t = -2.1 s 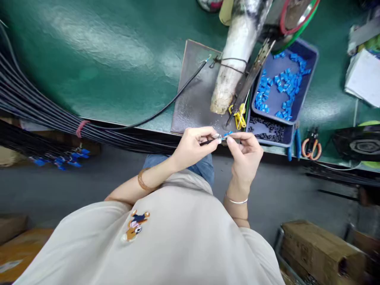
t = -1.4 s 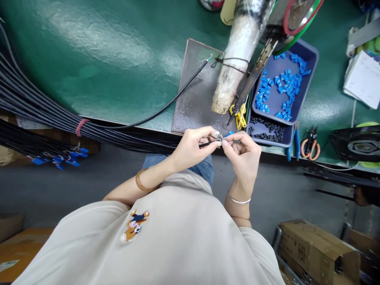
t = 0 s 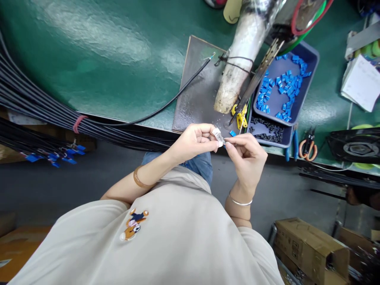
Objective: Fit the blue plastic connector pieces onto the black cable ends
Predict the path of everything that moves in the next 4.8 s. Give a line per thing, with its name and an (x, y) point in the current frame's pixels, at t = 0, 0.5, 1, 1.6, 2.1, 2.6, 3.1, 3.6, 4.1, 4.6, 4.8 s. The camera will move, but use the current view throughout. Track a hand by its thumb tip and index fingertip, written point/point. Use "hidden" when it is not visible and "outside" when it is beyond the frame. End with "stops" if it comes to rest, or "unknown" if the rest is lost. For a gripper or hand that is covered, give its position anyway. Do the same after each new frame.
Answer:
black cable: (206, 140) (207, 141) (207, 141) (209, 143) (208, 138) (212, 132) stops
blue plastic connector: hidden hidden (229, 144) (229, 142) (229, 135) (230, 128) stops
thin metal pick: hidden hidden hidden (240, 123) (246, 132) hidden hidden hidden hidden hidden hidden
left hand: (225, 148)/(220, 144) (226, 150)/(218, 147) (228, 145)/(222, 143) (225, 146)/(218, 145) (224, 139)/(216, 139) (224, 131)/(218, 133) (226, 128)/(220, 129) (223, 131)/(219, 131) stops
right hand: (227, 143)/(226, 140) (224, 145)/(224, 147) (232, 138)/(226, 149) (233, 134)/(233, 149) (255, 140)/(264, 131) (231, 137)/(232, 137) (232, 133)/(233, 133) stops

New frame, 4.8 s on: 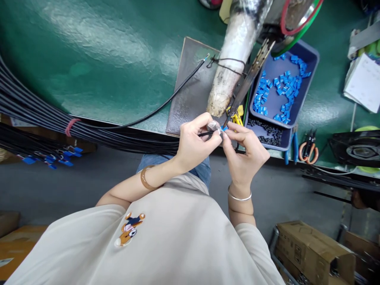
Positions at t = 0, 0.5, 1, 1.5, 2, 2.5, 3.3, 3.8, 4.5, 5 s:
black cable: (205, 134) (205, 134) (205, 135) (204, 134) (203, 138) (205, 135) (203, 136) (203, 137) (204, 133) (205, 146)
blue plastic connector: (224, 129) (224, 130) (224, 131) (225, 130) (222, 135) (223, 133) (223, 133) (222, 135) (225, 131) (224, 146)
left hand: (217, 135)/(212, 136) (217, 135)/(212, 136) (216, 136)/(213, 138) (218, 133)/(214, 135) (215, 138)/(216, 138) (216, 134)/(211, 136) (217, 134)/(212, 135) (220, 139)/(215, 142) (220, 133)/(220, 134) (218, 149)/(216, 154)
right hand: (226, 137)/(225, 137) (231, 136)/(231, 137) (227, 141)/(230, 139) (226, 139)/(227, 141) (226, 139)/(225, 140) (225, 139)/(224, 142) (225, 139)/(224, 141) (225, 139)/(224, 140) (225, 139)/(225, 141) (233, 140)/(236, 141)

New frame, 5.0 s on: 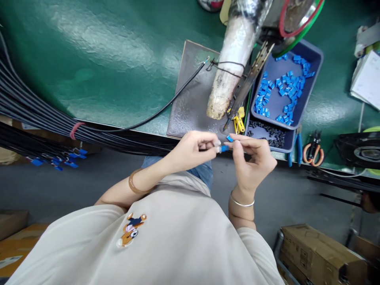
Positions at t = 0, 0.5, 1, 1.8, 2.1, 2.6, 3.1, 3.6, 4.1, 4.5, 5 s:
black cable: (205, 148) (175, 154) hidden hidden hidden hidden hidden hidden hidden hidden hidden
black cable: (194, 75) (192, 77) (201, 159) (203, 146) (203, 147) (202, 148) (203, 151) (199, 148) (203, 150) (203, 151) (202, 153)
blue plastic connector: (224, 148) (191, 155) hidden hidden hidden hidden hidden hidden hidden hidden hidden
thin metal pick: hidden (276, 116) (274, 94) (239, 120) (234, 122) (234, 124) (235, 123) (235, 126) (240, 121) (240, 122) hidden
small black plastic insert: hidden hidden hidden (221, 144) (219, 145) (219, 148) (220, 152) (216, 146) (225, 147) (222, 148) (218, 152)
left hand: (219, 152)/(216, 156) (171, 106)/(166, 103) (214, 177)/(219, 170) (221, 150)/(210, 157) (220, 149)/(205, 161) (220, 152)/(207, 162) (220, 159)/(208, 164) (217, 150)/(207, 158) (218, 153)/(209, 159) (217, 155)/(208, 159) (218, 158)/(207, 162)
right hand: (233, 143)/(236, 144) (299, 155)/(282, 155) (252, 132)/(252, 132) (223, 147)/(222, 145) (220, 145)/(219, 144) (220, 148)/(219, 146) (221, 150)/(221, 152) (218, 150)/(215, 149) (231, 145)/(226, 145) (227, 146)/(223, 148) (221, 149)/(222, 155)

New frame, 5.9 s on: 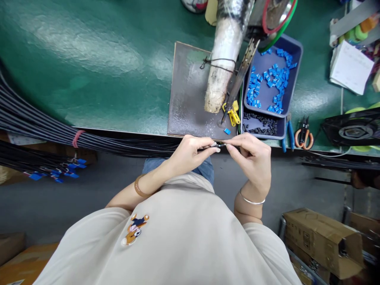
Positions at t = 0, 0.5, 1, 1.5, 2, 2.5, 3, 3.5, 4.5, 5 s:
black cable: (204, 148) (204, 149) (209, 150) (181, 146) (197, 142) (192, 140) (202, 140) (202, 138) (206, 144) (202, 143)
blue plastic connector: hidden hidden hidden hidden hidden hidden hidden (230, 133) (220, 134) (221, 131)
thin metal pick: hidden hidden (251, 125) hidden hidden hidden hidden hidden hidden (228, 122)
small black plastic insert: (221, 145) (221, 149) (226, 149) (196, 140) (213, 138) (210, 135) (219, 135) (218, 137) hidden hidden
left hand: (220, 150)/(213, 154) (218, 151)/(209, 161) (223, 156)/(221, 154) (193, 147)/(190, 152) (214, 145)/(208, 143) (206, 138)/(204, 138) (217, 139)/(214, 137) (219, 136)/(211, 140) (218, 144)/(213, 146) (217, 141)/(212, 143)
right hand: (228, 145)/(224, 142) (226, 149)/(220, 145) (261, 142)/(256, 146) (258, 134)/(264, 138) (261, 96)/(263, 98) (265, 98)/(265, 100) (270, 96)/(268, 96) (233, 136)/(233, 138) (222, 141)/(221, 141) (219, 145)/(217, 144)

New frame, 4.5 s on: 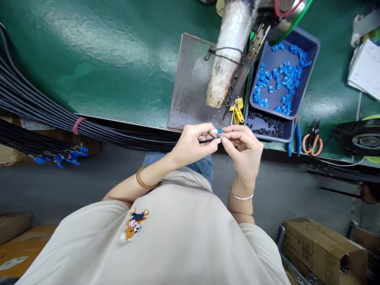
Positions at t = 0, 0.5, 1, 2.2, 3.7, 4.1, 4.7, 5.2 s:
black cable: (205, 141) (201, 139) (200, 134) (205, 127) (206, 125) (207, 124) (207, 124) (207, 128)
blue plastic connector: (220, 131) (221, 128) (226, 129) (223, 123) (224, 122) (225, 121) (225, 120) (223, 124)
thin metal pick: hidden (230, 119) hidden (226, 131) (226, 127) hidden hidden hidden
left hand: (218, 142)/(213, 143) (217, 138)/(212, 139) (218, 134)/(209, 137) (220, 129)/(214, 132) (220, 125)/(217, 128) (219, 125)/(215, 128) (219, 127)/(214, 129) (219, 128)/(212, 133)
right hand: (222, 138)/(221, 138) (219, 142)/(217, 141) (236, 138)/(233, 137) (226, 136)/(226, 141) (227, 131)/(227, 136) stops

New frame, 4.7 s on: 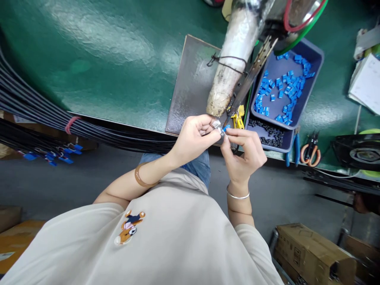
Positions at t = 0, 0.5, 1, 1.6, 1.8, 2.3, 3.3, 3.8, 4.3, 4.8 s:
black cable: (206, 131) (206, 135) (203, 142) (202, 141) (203, 140) (205, 138) (205, 140) (206, 138) (206, 134) (207, 133)
blue plastic connector: (225, 129) (223, 133) (220, 139) (220, 141) (222, 139) (224, 135) (223, 137) (224, 134) (226, 132) (226, 130)
left hand: (219, 134)/(213, 137) (218, 136)/(211, 140) (214, 141)/(213, 142) (216, 142)/(211, 145) (217, 140)/(214, 144) (219, 138)/(212, 142) (217, 140)/(214, 143) (217, 137)/(215, 142) (218, 133)/(216, 138) (218, 131)/(218, 135)

